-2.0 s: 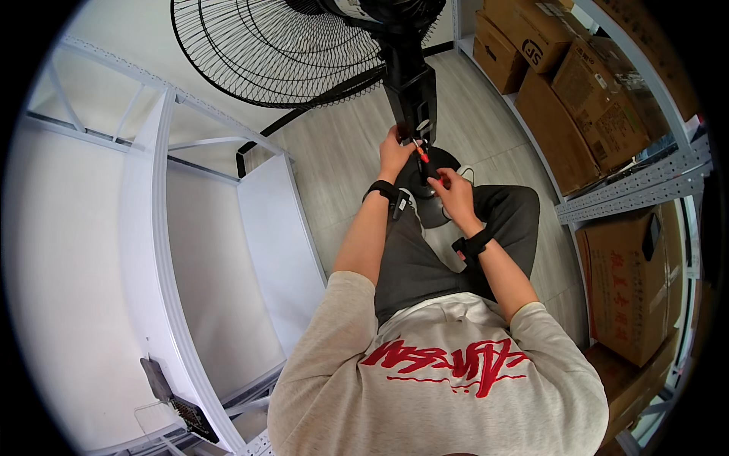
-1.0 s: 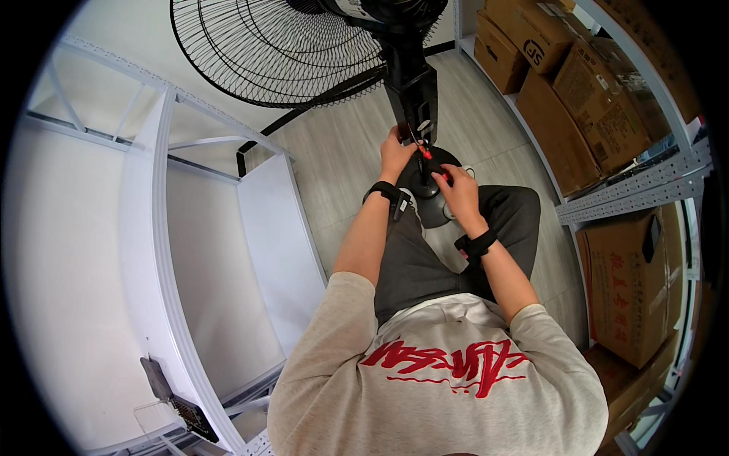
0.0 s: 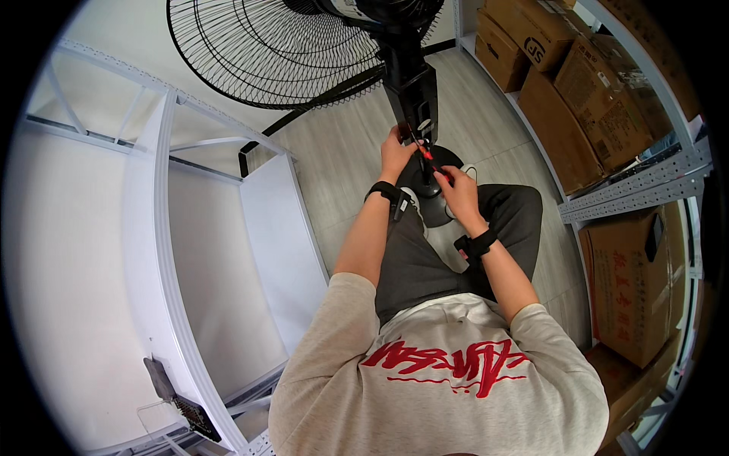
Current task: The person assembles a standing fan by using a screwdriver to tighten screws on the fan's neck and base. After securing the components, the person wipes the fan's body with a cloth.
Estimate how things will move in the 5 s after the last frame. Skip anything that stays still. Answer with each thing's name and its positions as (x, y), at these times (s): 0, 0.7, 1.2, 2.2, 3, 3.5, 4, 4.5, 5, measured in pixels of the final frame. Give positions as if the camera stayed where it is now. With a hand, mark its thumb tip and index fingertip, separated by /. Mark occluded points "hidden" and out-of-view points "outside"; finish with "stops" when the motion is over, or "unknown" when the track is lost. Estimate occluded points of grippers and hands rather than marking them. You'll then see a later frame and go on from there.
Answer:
red and black screwdriver: (429, 158) (426, 159) (426, 158) (431, 156) (429, 157) (439, 173) (430, 173) stops
left hand: (422, 141)/(406, 126) (420, 141)/(405, 126) (419, 141)/(403, 127) (419, 139)/(401, 128) (418, 138)/(401, 126) (408, 156)/(393, 136) (414, 160)/(404, 144) stops
right hand: (437, 175)/(443, 170) (434, 178)/(438, 173) (433, 174)/(438, 170) (442, 167)/(444, 158) (439, 163)/(434, 164) (449, 184)/(448, 182) (437, 184)/(440, 180) stops

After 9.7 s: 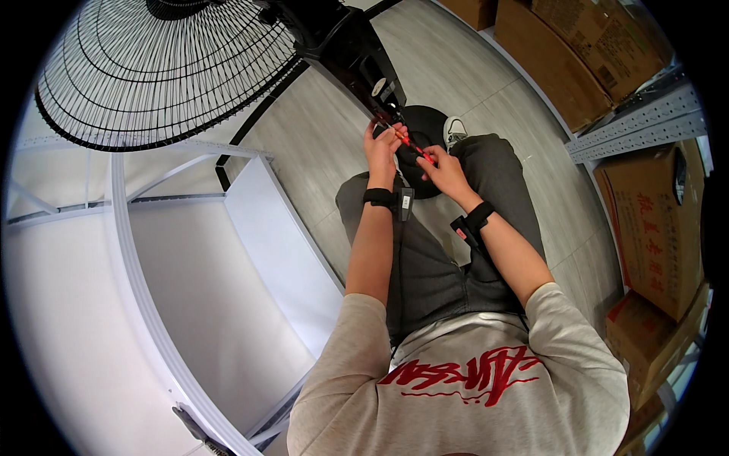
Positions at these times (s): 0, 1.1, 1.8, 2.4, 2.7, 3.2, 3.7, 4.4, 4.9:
left hand: (391, 128)/(377, 119) (393, 126)/(381, 120) (392, 127)/(380, 120) (392, 128)/(383, 119) (392, 128)/(383, 120) (392, 126)/(380, 120) (392, 128)/(384, 121) (397, 130)/(394, 122) (401, 127)/(395, 121)

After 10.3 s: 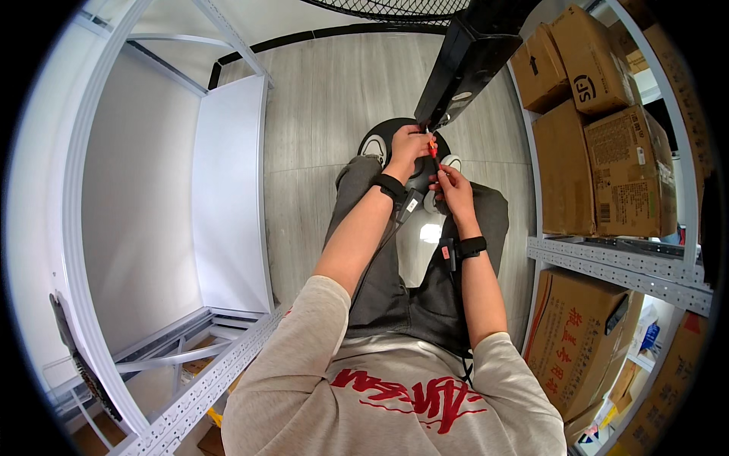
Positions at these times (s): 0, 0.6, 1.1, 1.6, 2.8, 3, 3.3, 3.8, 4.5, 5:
red and black screwdriver: (434, 155) (434, 155) (433, 155) (449, 166) (462, 149) (462, 149) (461, 147) (460, 149) (434, 162) (435, 156)
left hand: (430, 134)/(425, 131) (433, 134)/(423, 130) (434, 133)/(424, 130) (450, 145)/(447, 148) (456, 127)/(459, 130) (457, 129)/(459, 131) (457, 130)/(458, 131) (457, 132)/(458, 134) (429, 136)/(431, 138) (428, 131)/(431, 131)
right hand: (439, 172)/(437, 165) (434, 174)/(437, 166) (436, 172)/(436, 164) (451, 182)/(453, 177) (469, 163)/(467, 159) (471, 162)/(467, 159) (468, 161)/(465, 159) (466, 164)/(460, 165) (435, 183)/(436, 178) (438, 176)/(441, 170)

